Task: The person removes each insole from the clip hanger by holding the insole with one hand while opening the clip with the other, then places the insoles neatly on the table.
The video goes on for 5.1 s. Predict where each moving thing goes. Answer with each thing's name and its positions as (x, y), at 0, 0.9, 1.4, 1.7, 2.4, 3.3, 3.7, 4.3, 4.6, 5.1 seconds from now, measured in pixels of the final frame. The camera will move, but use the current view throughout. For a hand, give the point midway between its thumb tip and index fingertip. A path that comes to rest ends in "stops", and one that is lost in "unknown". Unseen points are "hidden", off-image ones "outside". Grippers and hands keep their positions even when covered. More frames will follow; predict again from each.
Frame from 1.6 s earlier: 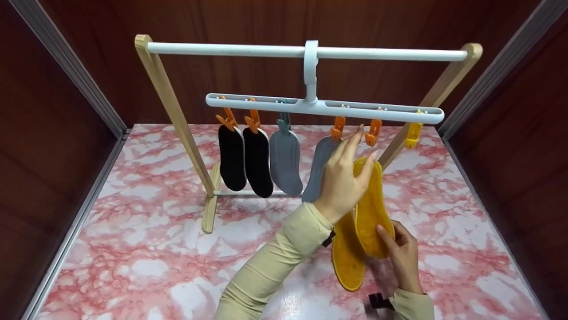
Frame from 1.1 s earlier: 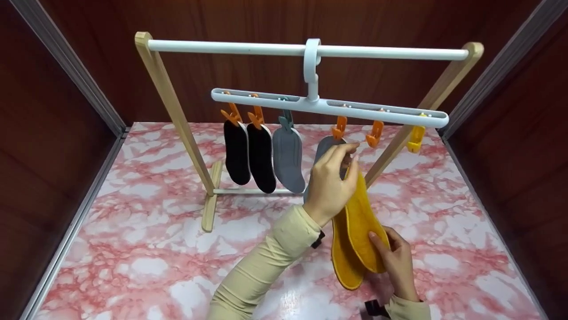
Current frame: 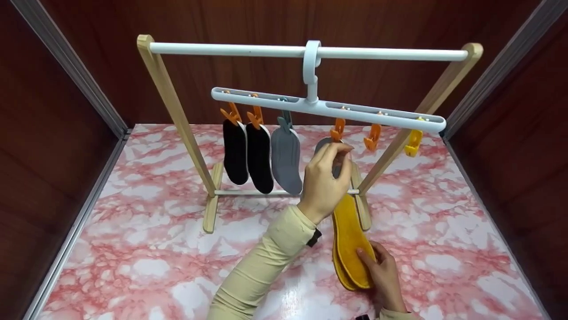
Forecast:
yellow insole: (350, 238) (349, 243) (349, 244) (348, 244) (345, 250) stops
gray insole: (325, 148) (325, 148) (325, 148) (325, 148) (325, 148) (325, 148) (334, 172) (334, 175) (342, 177) (342, 178)
orange clip: (338, 130) (338, 130) (338, 130) (338, 130) (338, 130) (338, 130) (338, 130) (338, 130) (344, 118) (344, 116)
left hand: (356, 150) (349, 147) (346, 146) (344, 146) (338, 146) (334, 142) (335, 137) (340, 121) (344, 118) (346, 116)
right hand: (362, 240) (365, 243) (367, 245) (368, 246) (351, 207) (336, 191) (338, 191) (342, 192) (344, 194) (346, 197)

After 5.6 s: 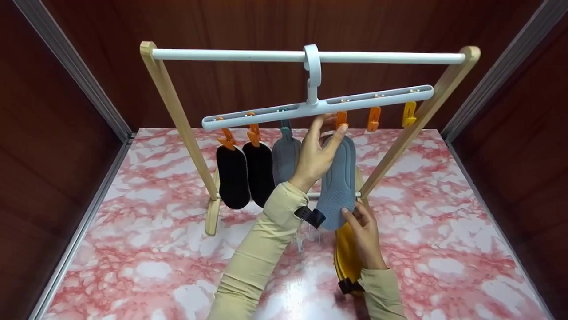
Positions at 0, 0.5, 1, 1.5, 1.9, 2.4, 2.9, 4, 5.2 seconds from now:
gray insole: (338, 183) (338, 184) (339, 187) (340, 192) (339, 195) (338, 197) (336, 201) (330, 210) (321, 225)
left hand: (346, 119) (345, 119) (345, 120) (344, 120) (344, 119) (343, 119) (344, 121) (343, 123) (337, 135)
right hand: (348, 202) (347, 203) (348, 208) (349, 213) (350, 215) (350, 218) (348, 222) (343, 227) (339, 237)

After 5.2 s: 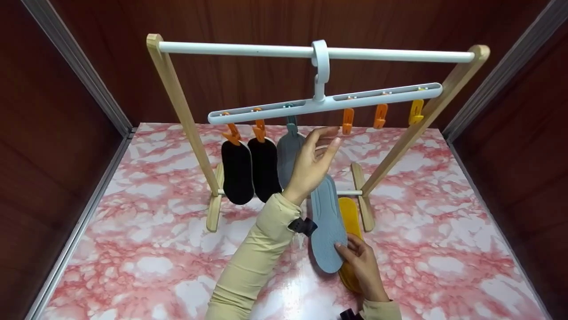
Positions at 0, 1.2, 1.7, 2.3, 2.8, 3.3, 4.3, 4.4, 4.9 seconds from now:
gray insole: (326, 223) (320, 241) (320, 242) (314, 244) (310, 245) stops
left hand: (343, 133) (338, 143) (339, 146) (338, 147) (337, 147) (332, 146) (323, 148) (321, 148) (318, 151)
right hand: (341, 235) (333, 249) (334, 250) (331, 251) (327, 251) (324, 250) (321, 233) (321, 230) (322, 219)

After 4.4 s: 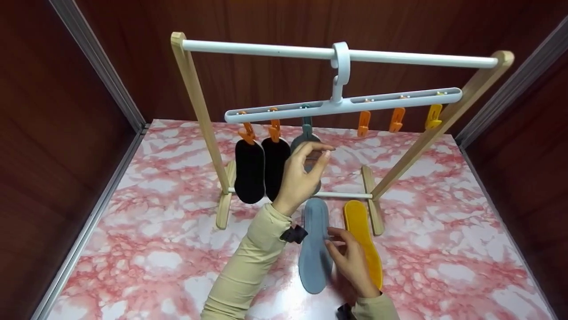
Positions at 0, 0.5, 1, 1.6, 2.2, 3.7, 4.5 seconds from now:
gray insole: (305, 156) (305, 156) (305, 156) (305, 156) (305, 156) (312, 167) (315, 170)
left hand: (336, 150) (333, 152) (324, 150) (314, 149) (310, 150) (310, 147) (306, 137)
right hand: (330, 232) (332, 221) (327, 209) (327, 198) (324, 188) (316, 184) (323, 184)

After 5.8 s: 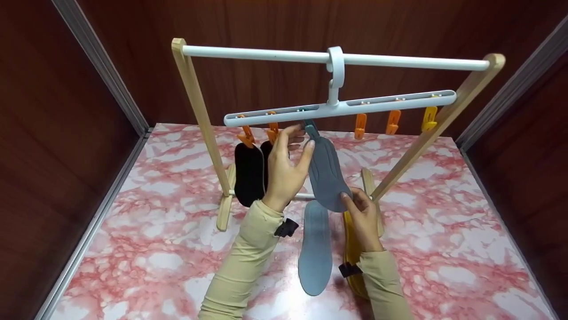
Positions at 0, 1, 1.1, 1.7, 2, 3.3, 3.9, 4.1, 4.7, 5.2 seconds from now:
gray insole: (327, 174) (319, 179) (319, 179) (317, 180) (317, 181) (318, 182) (317, 183) (319, 185) (321, 188) (321, 190)
right hand: (346, 190) (334, 197) (333, 197) (331, 198) (332, 199) (334, 201) (334, 203) (336, 204) (339, 207) (339, 208)

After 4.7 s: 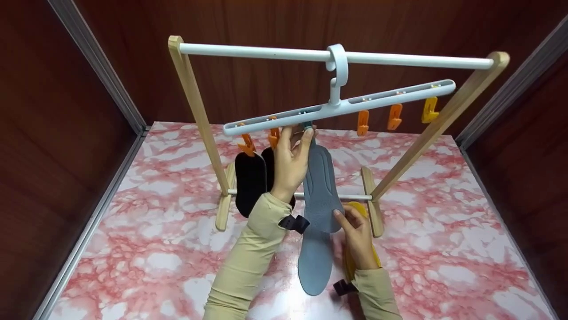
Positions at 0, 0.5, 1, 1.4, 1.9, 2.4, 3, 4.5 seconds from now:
gray insole: (321, 188) (322, 190) (322, 189) (322, 190) (322, 193) (324, 196) (326, 203) (326, 221)
left hand: (313, 124) (312, 126) (311, 126) (311, 126) (311, 131) (310, 134) (307, 136) (305, 138)
right hand: (339, 207) (338, 208) (340, 208) (340, 209) (340, 213) (341, 215) (343, 222) (342, 234)

